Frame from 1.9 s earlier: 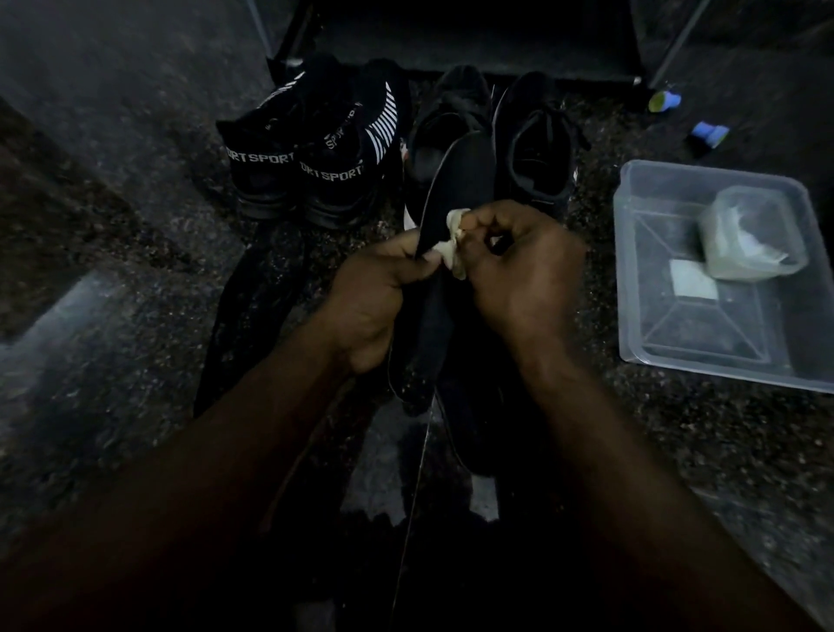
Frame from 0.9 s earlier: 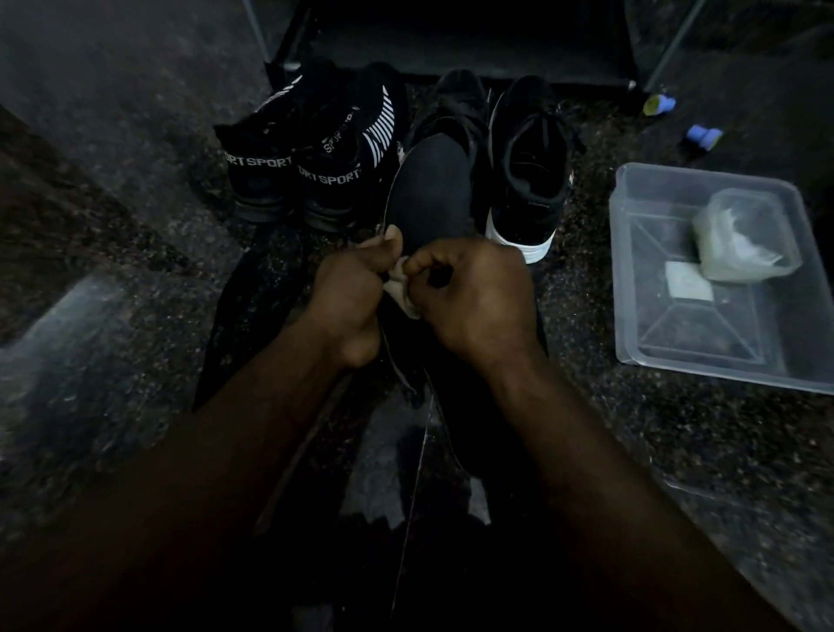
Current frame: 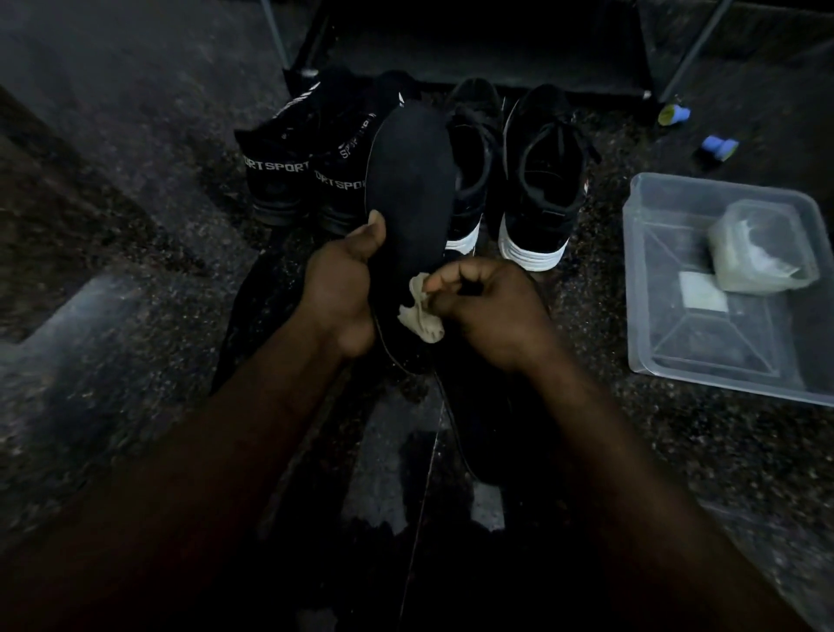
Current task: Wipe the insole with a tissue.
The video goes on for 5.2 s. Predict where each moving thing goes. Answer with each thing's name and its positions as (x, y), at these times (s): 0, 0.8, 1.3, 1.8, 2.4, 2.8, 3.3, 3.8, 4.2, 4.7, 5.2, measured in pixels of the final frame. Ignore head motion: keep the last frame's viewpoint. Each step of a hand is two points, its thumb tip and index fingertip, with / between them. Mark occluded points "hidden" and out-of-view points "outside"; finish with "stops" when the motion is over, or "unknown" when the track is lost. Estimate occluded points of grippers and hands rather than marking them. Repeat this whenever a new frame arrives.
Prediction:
black insole: (409, 237) (446, 198) (454, 197) (465, 207) (443, 199) (428, 208) (423, 212) (425, 211) (416, 214) (411, 211) (420, 205)
crumpled white tissue: (420, 310) (403, 288) (442, 269) (422, 282) (408, 311) (418, 283) (433, 271) (429, 273) (406, 290) (437, 267) (414, 275)
left hand: (382, 220)/(413, 227) (398, 222)/(460, 265) (416, 233)/(459, 268) (429, 246)/(478, 284) (407, 235)/(461, 270) (400, 222)/(450, 267) (397, 227)/(440, 247) (403, 235)/(451, 261) (388, 222)/(440, 253) (390, 227)/(425, 242) (401, 230)/(431, 243)
right hand: (426, 299)/(426, 292) (414, 292)/(404, 273) (444, 271)/(443, 268) (431, 278)/(428, 272) (409, 294)/(415, 303) (420, 273)/(423, 279) (433, 260)/(436, 269) (430, 267)/(437, 273) (406, 289)/(418, 292) (438, 254)/(447, 268) (417, 269)/(423, 271)

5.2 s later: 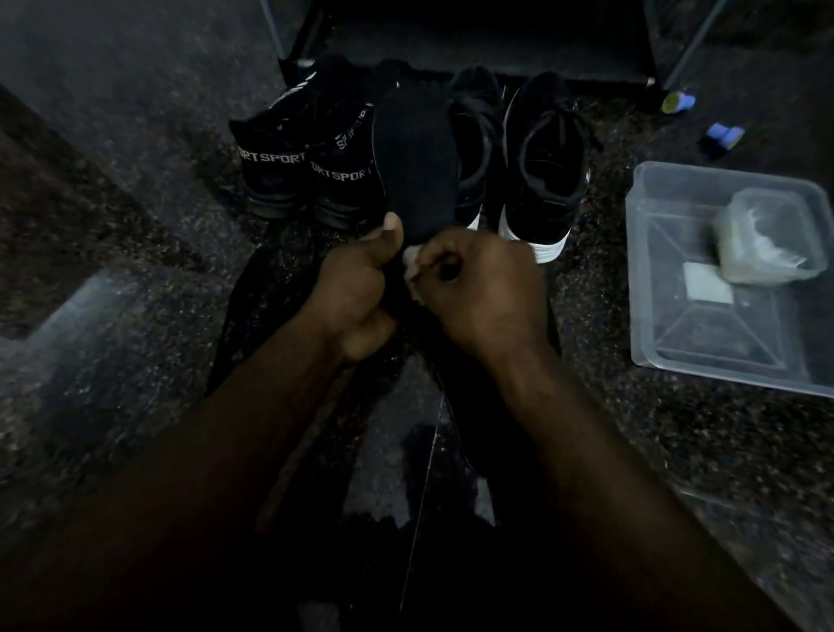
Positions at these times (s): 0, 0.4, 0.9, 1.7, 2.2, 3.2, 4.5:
black insole: (417, 195) (411, 202) (403, 213) (402, 222) (383, 218) (358, 408) (358, 408)
speckled black insole: (265, 302) (265, 302) (265, 302) (265, 302) (265, 302) (265, 302) (279, 336)
crumpled white tissue: (412, 267) (398, 280) (382, 296) (392, 328) (399, 347) (388, 361) (291, 255)
left hand: (399, 221)/(429, 234) (392, 223)/(419, 231) (387, 226)/(420, 239) (384, 234)/(414, 238) (366, 228)/(403, 232) (366, 385)/(354, 394) (277, 292)/(281, 271)
right hand: (414, 260)/(421, 263) (383, 303)/(380, 295) (384, 316)/(381, 307) (384, 325)/(384, 323) (402, 337)/(411, 340) (401, 359)/(402, 358) (312, 258)/(292, 242)

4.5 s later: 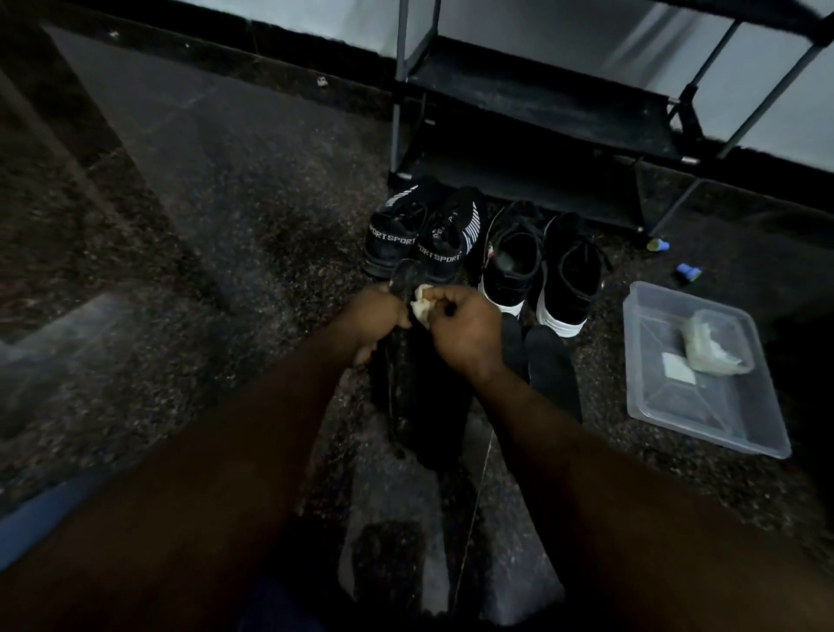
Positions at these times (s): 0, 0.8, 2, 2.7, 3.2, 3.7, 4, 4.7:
speckled black insole: (405, 354) (469, 376) (499, 394) (503, 394) (488, 396) (495, 398) stops
crumpled white tissue: (421, 304) (473, 288) (515, 294) (522, 290) (512, 308) (520, 306) stops
left hand: (408, 326)/(415, 313) (450, 255)/(493, 278) (495, 285)/(525, 298) (512, 281)/(532, 303) (495, 283)/(519, 305) (492, 290)/(516, 312) (494, 291)/(514, 313) (498, 302)/(517, 321)
right hand: (435, 308)/(422, 296) (483, 289)/(479, 279) (516, 305)/(511, 295) (523, 301)/(517, 296) (520, 311)/(514, 304) (524, 315)/(521, 302) stops

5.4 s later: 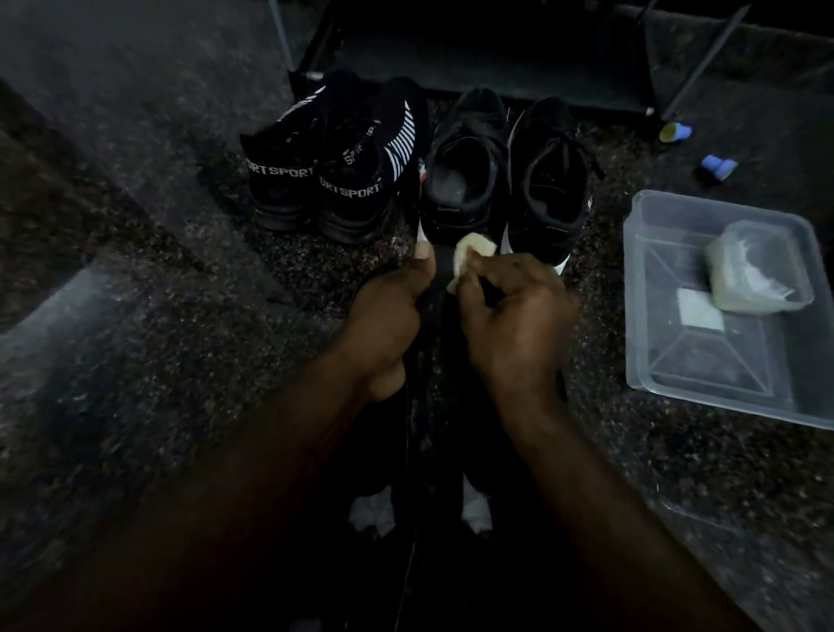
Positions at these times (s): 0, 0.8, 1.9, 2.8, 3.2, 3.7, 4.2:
speckled black insole: (435, 391) (433, 396) (443, 387) (436, 358) (428, 363) stops
crumpled white tissue: (470, 255) (451, 260) (481, 257) (464, 257) (458, 269) (474, 265) (480, 264)
left hand: (431, 243)/(460, 271) (421, 254)/(456, 271) (424, 246)/(459, 271) (427, 242)/(472, 257) (442, 247)/(482, 273) (452, 256)/(481, 278) (455, 256)/(484, 282)
right hand: (470, 268)/(464, 258) (458, 269)/(451, 261) (487, 258)/(485, 244) (466, 258)/(474, 250) (475, 262)/(470, 245) (491, 261)/(485, 245) (497, 263)/(492, 251)

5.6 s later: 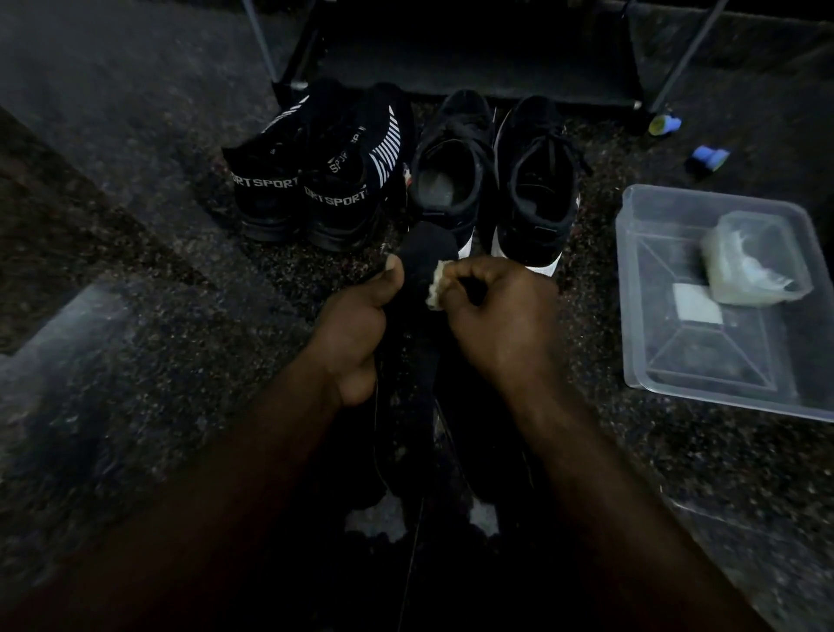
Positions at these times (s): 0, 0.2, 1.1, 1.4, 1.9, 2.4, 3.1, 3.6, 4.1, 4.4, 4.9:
speckled black insole: (409, 362) (404, 361) (408, 352) (411, 356) (416, 364) (434, 389) (436, 379) (417, 361) (427, 360) (424, 358) (429, 364)
crumpled white tissue: (439, 284) (415, 297) (469, 249) (461, 271) (430, 275) (420, 267) (455, 259) (413, 269) (441, 265) (424, 263) (463, 263)
left hand: (401, 262)/(435, 277) (395, 260)/(429, 283) (392, 257)/(421, 260) (406, 268)/(430, 269) (408, 311)/(432, 271) (442, 317)/(464, 287) (438, 335)/(462, 276) (419, 313)/(435, 270) (426, 326)/(457, 281) (420, 318)/(448, 271) (436, 331)/(467, 281)
right hand: (446, 281)/(441, 271) (421, 303)/(417, 288) (471, 252)/(484, 255) (467, 265)/(483, 262) (438, 292)/(427, 267) (440, 285)/(425, 265) (465, 279)/(454, 254) (420, 294)/(412, 269) (451, 283)/(444, 263) (437, 281)/(426, 265) (471, 278)/(465, 260)

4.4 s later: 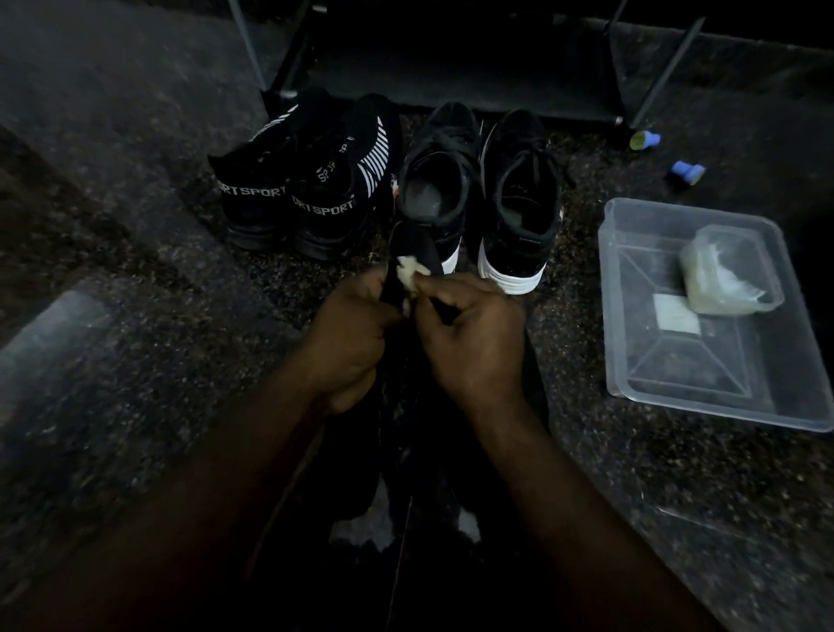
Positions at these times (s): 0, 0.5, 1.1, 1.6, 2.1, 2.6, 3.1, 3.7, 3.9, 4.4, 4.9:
speckled black insole: (410, 367) (415, 373) (419, 371) (424, 393) (425, 384) (411, 353) (397, 337) (404, 359) (408, 371) (425, 375) (422, 373)
crumpled white tissue: (410, 274) (450, 274) (442, 268) (429, 259) (450, 257) (432, 271) (396, 276) (423, 266) (422, 279) (442, 291) (439, 300)
left hand: (406, 327)/(435, 282) (423, 341)/(453, 292) (419, 339)/(444, 287) (434, 357)/(460, 297) (427, 347)/(458, 280) (398, 324)/(428, 272) (389, 311)/(412, 267) (394, 291)/(407, 272) (389, 257)/(409, 270) (416, 306)/(436, 281) (413, 305)/(433, 280)
right hand: (423, 292)/(412, 275) (457, 289)/(451, 270) (450, 284)/(445, 263) (440, 283)/(429, 255) (463, 278)/(451, 251) (444, 287)/(436, 268) (408, 298)/(398, 277) (427, 272)/(422, 263) (428, 276)/(425, 281) (440, 280)/(458, 284) (432, 286)/(450, 293)

